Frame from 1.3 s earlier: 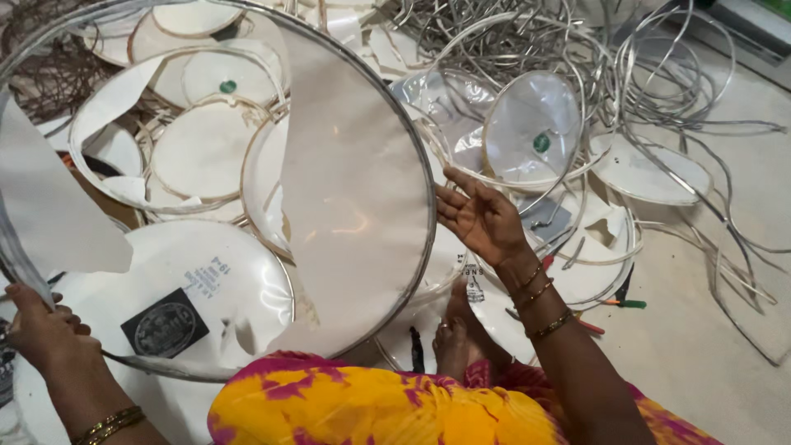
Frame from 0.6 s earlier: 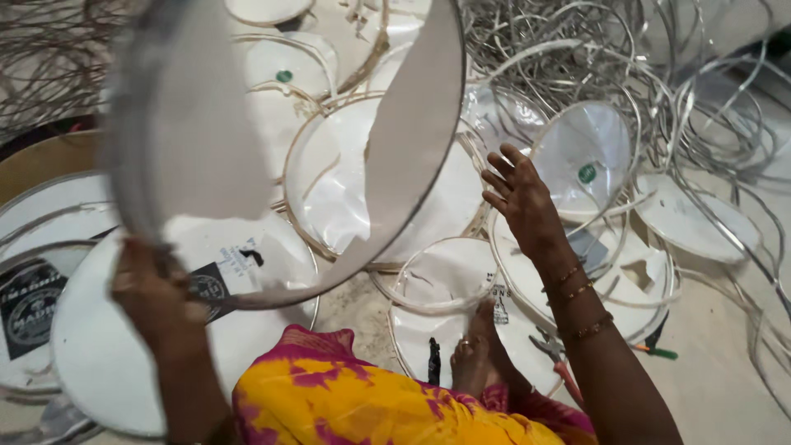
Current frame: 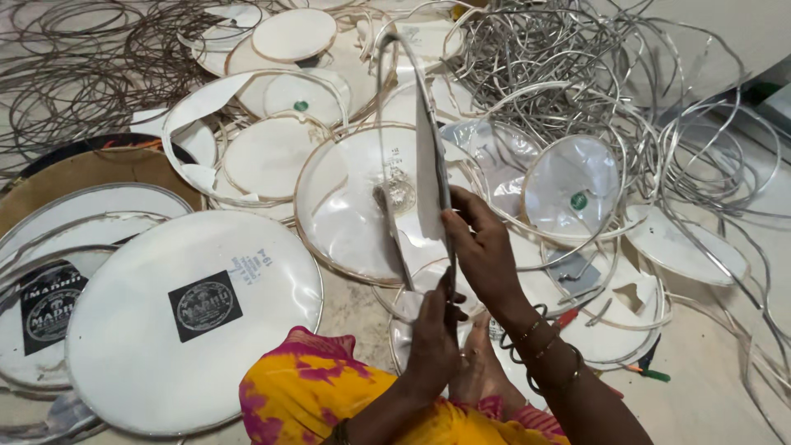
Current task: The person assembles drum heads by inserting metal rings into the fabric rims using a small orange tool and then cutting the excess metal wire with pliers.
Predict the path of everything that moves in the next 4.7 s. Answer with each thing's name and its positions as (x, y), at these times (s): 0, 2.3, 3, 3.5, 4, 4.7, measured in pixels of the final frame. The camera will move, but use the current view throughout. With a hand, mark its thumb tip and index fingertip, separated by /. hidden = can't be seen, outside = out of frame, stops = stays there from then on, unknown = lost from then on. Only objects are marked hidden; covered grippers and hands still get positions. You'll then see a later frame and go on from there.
large torn drum head with metal rim: (420, 185) (403, 265) (376, 275) (375, 276) (374, 277) (396, 283)
small orange and green screwdriver: (649, 373) (649, 373) (649, 373) (650, 357) (651, 344) (568, 231)
dark-handled hand tool: (649, 354) (651, 378) (650, 372) (650, 370) hidden hidden
left hand: (460, 313)/(453, 281) (393, 193)/(379, 185) (347, 206)/(334, 202) unknown
right hand: (444, 214)/(444, 186) (640, 410)/(642, 406) (667, 361)/(667, 361) (620, 374)/(630, 364) (636, 362)/(640, 371) (545, 258)/(544, 229)

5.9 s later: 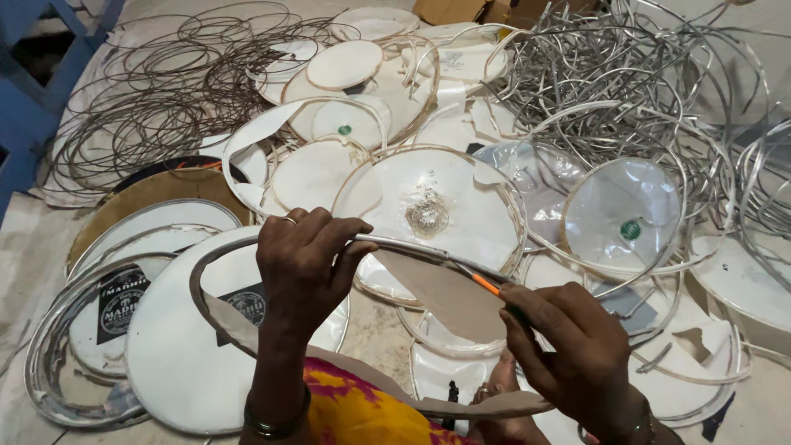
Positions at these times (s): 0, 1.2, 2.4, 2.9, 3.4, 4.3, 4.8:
large torn drum head with metal rim: (381, 321) (398, 331) (392, 328) (391, 331) (395, 334) (378, 332) (378, 334)
small orange and green screwdriver: (498, 293) (493, 306) (489, 307) (476, 296) (488, 284) (457, 297) (447, 289)
left hand: (377, 240)/(360, 228) (364, 261)/(352, 250) (368, 257)/(356, 246) (366, 252)/(354, 246) (357, 258)/(342, 252) (331, 254)/(320, 243) (336, 253)/(322, 243)
right hand: (506, 316)/(510, 288) (507, 325)/(506, 292) (509, 325)/(506, 296) (494, 314)/(491, 287) (499, 288)/(482, 281) (474, 313)/(475, 283) (466, 300)/(464, 276)

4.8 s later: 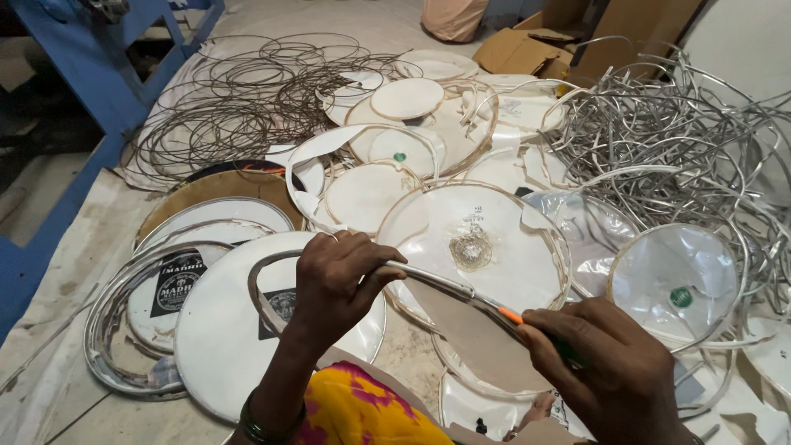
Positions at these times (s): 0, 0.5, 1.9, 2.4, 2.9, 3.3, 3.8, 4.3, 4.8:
small orange and green screwdriver: (522, 321) (519, 321) (504, 309) (537, 277) (507, 303) (504, 303) (495, 305) (497, 288) (515, 296)
left hand: (407, 272)/(395, 260) (408, 270)/(394, 260) (391, 277)/(380, 268) (396, 271)/(386, 259) (391, 264)/(378, 252) (392, 265)/(379, 257) (393, 271)/(382, 264) (398, 259)/(385, 255) (402, 268)/(389, 264)
right hand: (530, 337)/(531, 312) (523, 333)/(530, 310) (513, 318)/(499, 316) (539, 291)/(527, 276) (507, 318)/(509, 294) (506, 319)/(509, 297) (527, 336)/(509, 304) (516, 314)/(508, 285) (525, 309)/(511, 292)

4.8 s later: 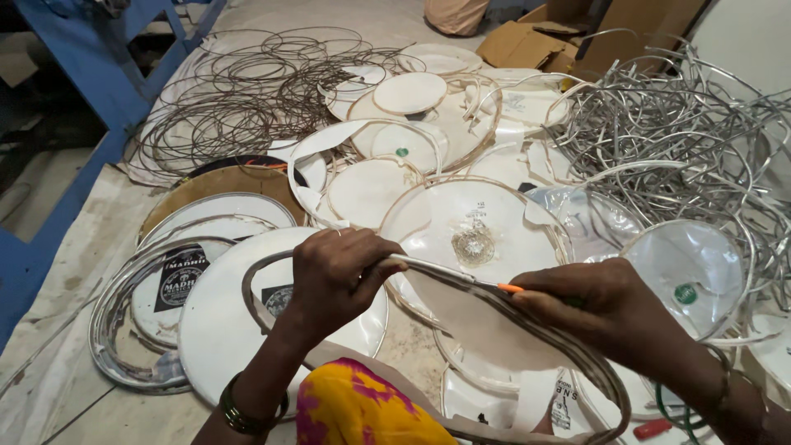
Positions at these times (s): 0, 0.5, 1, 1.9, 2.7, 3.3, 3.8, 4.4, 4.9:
large torn drum head with metal rim: (436, 346) (441, 350) (441, 347) (452, 356) (441, 339) (447, 348) (440, 341) (463, 360) (455, 345)
small orange and green screwdriver: (519, 290) (516, 295) (516, 296) (541, 252) (510, 276) (515, 287) (523, 283) (525, 313) (521, 294)
left hand: (405, 262)/(392, 258) (407, 262)/(396, 255) (405, 265)/(395, 257) (413, 264)/(405, 253) (412, 243)/(403, 238) (422, 253)/(413, 248) (428, 258)/(414, 253) (427, 268)/(417, 260) (434, 258)/(420, 250)
right hand: (529, 303)/(515, 286) (526, 300)/(507, 300) (528, 309)/(514, 290) (547, 259)/(521, 256) (523, 303)/(517, 273) (532, 314)/(529, 291) (554, 310)/(548, 292) (531, 321)/(521, 313) (532, 308)/(534, 298)

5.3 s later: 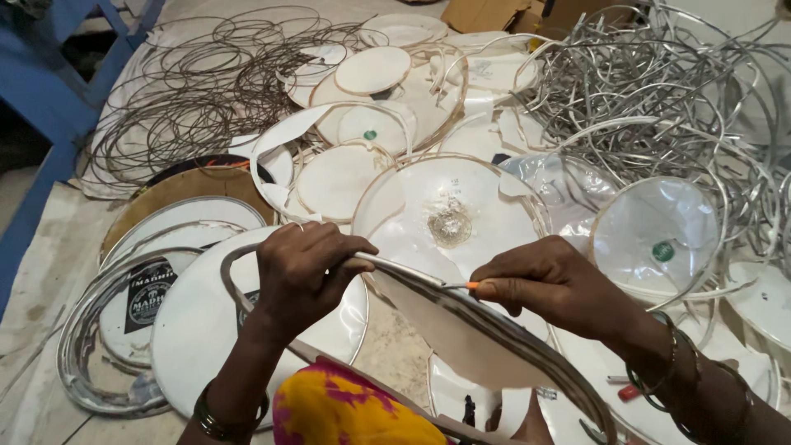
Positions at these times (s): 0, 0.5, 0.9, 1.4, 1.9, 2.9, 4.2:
large torn drum head with metal rim: (418, 346) (422, 346) (415, 342) (412, 341) (411, 341) (398, 332) (403, 339)
small orange and green screwdriver: (478, 287) (458, 293) (490, 262) (473, 257) (466, 255) (470, 254) (477, 259)
left hand: (377, 260)/(366, 251) (373, 256)/(362, 245) (365, 236)/(356, 229) (364, 234)/(357, 228) (371, 238)/(363, 231) (378, 236)/(366, 232) (382, 244)/(366, 240)
right hand: (481, 292)/(474, 294) (467, 293)/(449, 304) (499, 271)/(485, 261) (491, 276)/(478, 254) (487, 272)/(473, 252) (473, 264)/(479, 257) (488, 268)/(487, 265)

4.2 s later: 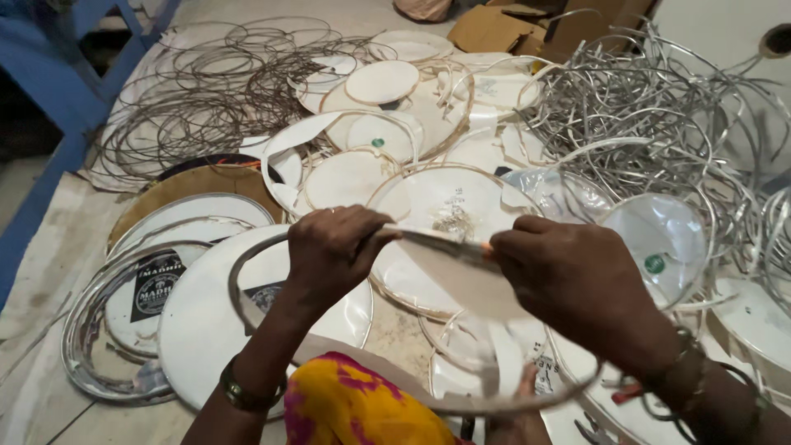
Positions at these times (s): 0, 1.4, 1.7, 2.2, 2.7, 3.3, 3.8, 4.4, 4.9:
large torn drum head with metal rim: (415, 321) (405, 305) (424, 336) (418, 333) (437, 333) (402, 290) (384, 290) (416, 313) (432, 338)
small orange and green screwdriver: (488, 250) (485, 222) (503, 274) (486, 285) (479, 282) (478, 222) (462, 208) (508, 238) (521, 279)
left hand: (399, 230)/(384, 226) (399, 210)/(384, 208) (417, 248)/(401, 246) (399, 254)/(388, 242) (409, 251)/(396, 241) (409, 193)/(392, 193) (403, 188)/(387, 187) (423, 220)/(405, 216) (436, 259)/(415, 247)
right hand: (499, 258)/(497, 257) (490, 233)/(498, 230) (509, 280)/(510, 285) (491, 286)/(502, 314) (485, 281)/(485, 302) (469, 228)/(484, 225) (461, 214)/(469, 221) (519, 250)/(521, 244) (527, 287)/(526, 286)

